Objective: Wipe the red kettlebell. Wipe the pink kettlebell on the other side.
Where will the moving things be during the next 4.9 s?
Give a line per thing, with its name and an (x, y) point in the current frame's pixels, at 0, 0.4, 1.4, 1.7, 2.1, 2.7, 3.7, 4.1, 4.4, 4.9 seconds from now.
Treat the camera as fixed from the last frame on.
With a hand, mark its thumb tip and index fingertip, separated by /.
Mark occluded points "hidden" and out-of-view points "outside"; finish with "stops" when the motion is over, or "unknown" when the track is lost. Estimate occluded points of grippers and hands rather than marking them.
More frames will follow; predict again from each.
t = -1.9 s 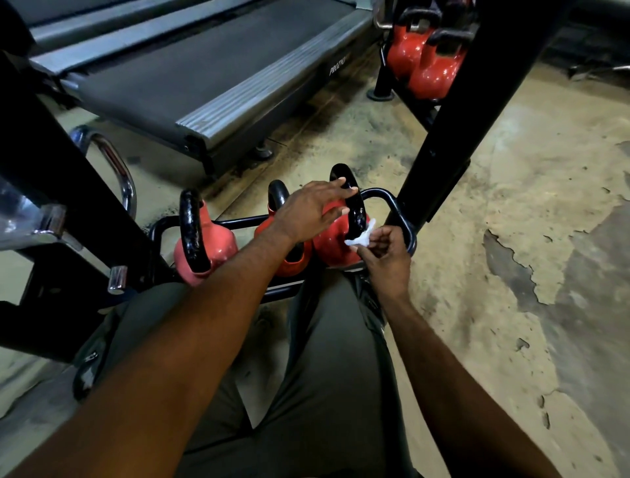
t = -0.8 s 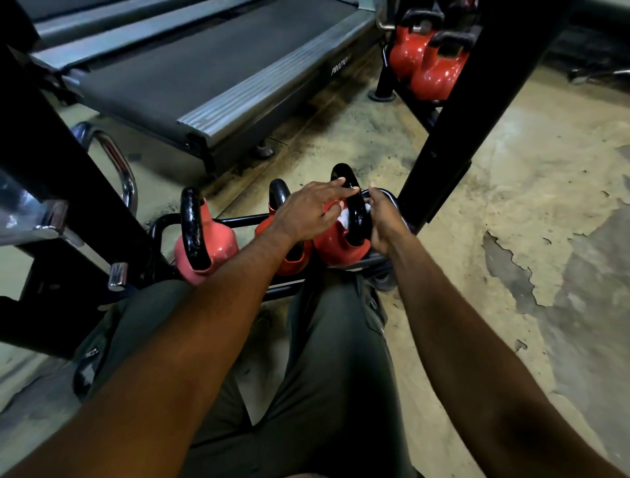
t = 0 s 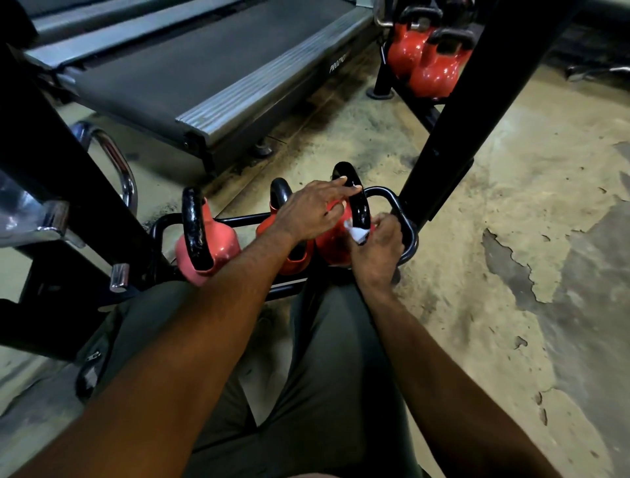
small white wipe: (357, 233) (362, 220) (363, 222) (363, 235) (468, 191) hidden outside outside outside outside
left hand: (338, 203)/(357, 186) (337, 206)/(354, 189) (351, 199)/(358, 182) (335, 222)/(345, 208) (390, 178)/(394, 181) unknown
right hand: (346, 225)/(372, 224) (364, 229)/(374, 223) (366, 227)/(368, 221) (361, 236)/(366, 236) (478, 189)/(479, 198) unknown

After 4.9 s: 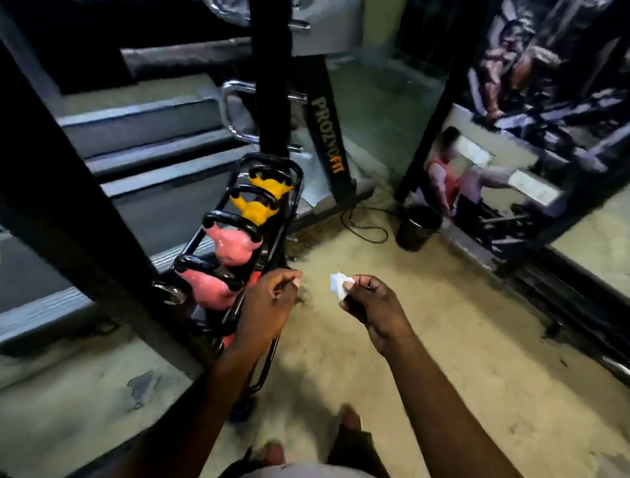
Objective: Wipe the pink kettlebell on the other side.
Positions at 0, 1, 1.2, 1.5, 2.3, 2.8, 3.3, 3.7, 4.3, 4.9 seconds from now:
small white wipe: (341, 285) (228, 261) (232, 266) (228, 269) (213, 257) (204, 256) (204, 257) (180, 250) (177, 260) (162, 259)
left hand: (296, 278)/(303, 273) (192, 255)/(182, 249) (190, 249)/(180, 244) (187, 253)/(175, 247) (187, 252)/(179, 245) (190, 251)/(178, 250) (152, 251)/(170, 252) (218, 251)/(201, 244) (232, 262)/(219, 260) (228, 262)/(216, 258)
right hand: (344, 283)/(347, 282) (229, 267)/(228, 256) (235, 271)/(242, 260) (234, 271)/(240, 262) (216, 252)/(212, 254) (201, 253)/(210, 249) (198, 265)/(200, 254) (176, 247)/(181, 247) (172, 260)/(177, 252) (151, 260)/(165, 255)

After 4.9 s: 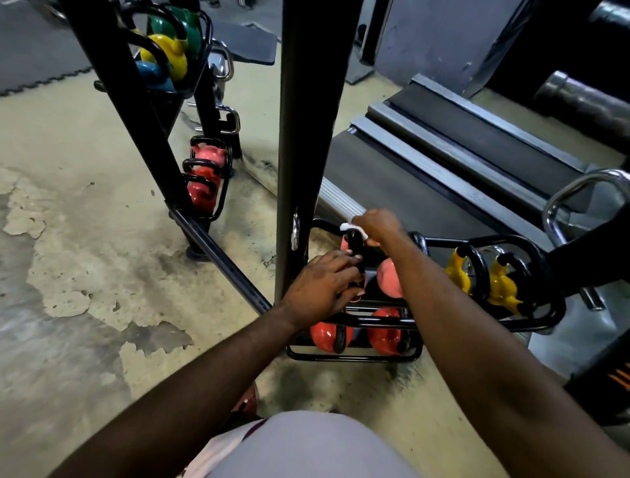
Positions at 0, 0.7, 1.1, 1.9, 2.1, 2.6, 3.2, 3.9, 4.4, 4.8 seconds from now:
small white wipe: (353, 229) (362, 243) (359, 230) (356, 236) (355, 237) (360, 241) (364, 253) (368, 269) (364, 273) (365, 267)
left hand: (360, 289)/(361, 275) (363, 292)/(363, 277) (357, 295)/(362, 279) (352, 295)/(357, 279) (351, 295)/(358, 278) (348, 295)/(359, 278) (351, 320)/(364, 289) (356, 246)/(363, 237) (362, 235)/(365, 227) (358, 234)/(362, 226)
right hand: (350, 221)/(358, 230) (368, 247)/(357, 246) (359, 224)/(366, 229) (344, 248)/(343, 241) (360, 233)/(363, 233) (361, 242)/(353, 247) (345, 260)/(341, 246) (367, 276)/(364, 272) (353, 269)/(360, 270) (346, 260)/(351, 266)

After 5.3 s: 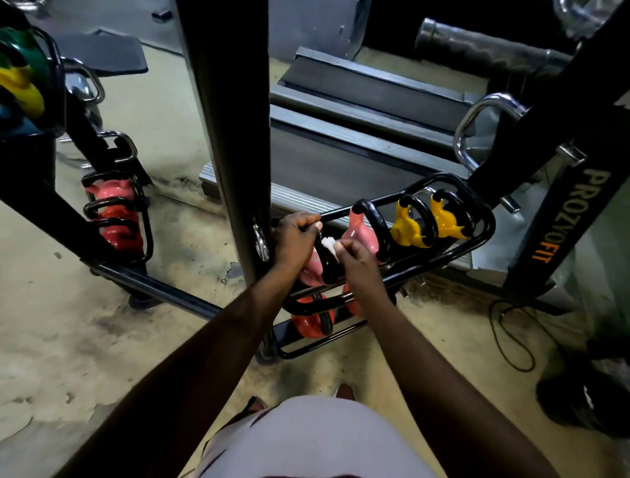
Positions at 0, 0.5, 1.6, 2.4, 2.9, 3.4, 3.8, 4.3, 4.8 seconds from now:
small white wipe: (330, 244) (322, 249) (337, 269) (334, 265) (383, 240) (385, 254) (379, 255) (396, 240) (387, 227)
left hand: (315, 225)/(315, 216) (312, 224)/(313, 214) (326, 232)/(319, 219) (316, 241)/(314, 226) (375, 218)/(371, 203) (386, 219)/(380, 204) stops
right hand: (334, 246)/(329, 251) (330, 251)/(329, 251) (342, 271)/(339, 264) (339, 265)/(336, 262) (390, 244)/(390, 241) (385, 257)/(391, 251) (380, 256)/(387, 256) (400, 243)/(395, 239) (386, 234)/(395, 232)

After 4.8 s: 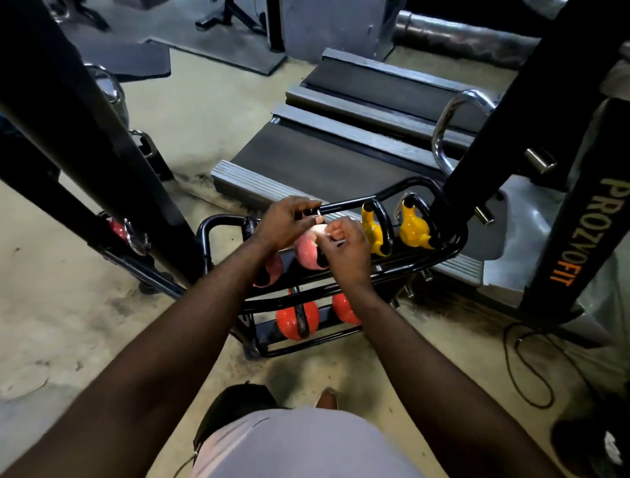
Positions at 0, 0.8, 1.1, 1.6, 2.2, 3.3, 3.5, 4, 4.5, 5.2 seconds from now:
small white wipe: (320, 230) (320, 224) (318, 222) (315, 205) (307, 220) hidden hidden (307, 203) (310, 217) (310, 213)
left hand: (320, 222)/(320, 206) (311, 211)/(319, 207) (306, 202)/(313, 197) (328, 245)/(327, 229) (327, 249)/(328, 235) (328, 255)/(330, 242) (327, 257)/(330, 243) (317, 259)/(321, 242) (318, 266)/(326, 253) (302, 246)/(307, 223)
right hand: (319, 237)/(328, 236) (312, 225)/(320, 218) (323, 225)/(324, 236) (318, 204)/(323, 201) (302, 210)/(302, 209) (304, 219)/(303, 215) (303, 223)/(299, 215) (311, 208)/(306, 214) (314, 214)/(319, 214) (315, 217)/(310, 215)

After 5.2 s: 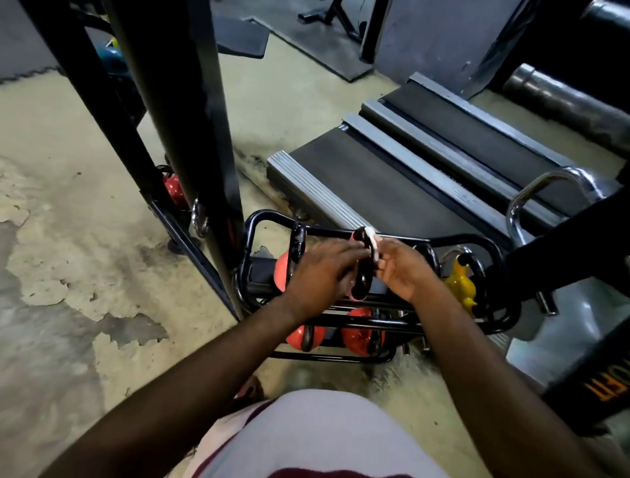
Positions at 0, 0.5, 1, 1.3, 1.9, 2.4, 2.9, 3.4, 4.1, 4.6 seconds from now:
small white wipe: (371, 239) (366, 255) (371, 279) (381, 254) (376, 263) (378, 274) (370, 288) (367, 294) (361, 278) (368, 278)
left hand: (351, 270)/(366, 249) (367, 227)/(369, 229) (375, 229)/(375, 232) (373, 229)/(372, 234) (386, 243)/(376, 231) (382, 248)/(380, 233) (383, 250)/(383, 233) (387, 256)/(385, 238) (384, 255)/(384, 238) (374, 252)/(375, 235)
right hand: (374, 246)/(370, 242) (371, 254)/(377, 254) (366, 278)/(371, 273) (381, 261)/(374, 258) (368, 258)/(376, 259) (378, 276)/(371, 272) (374, 295)/(376, 289) (358, 299)/(384, 313) (384, 278)/(370, 262) (356, 278)/(363, 273)

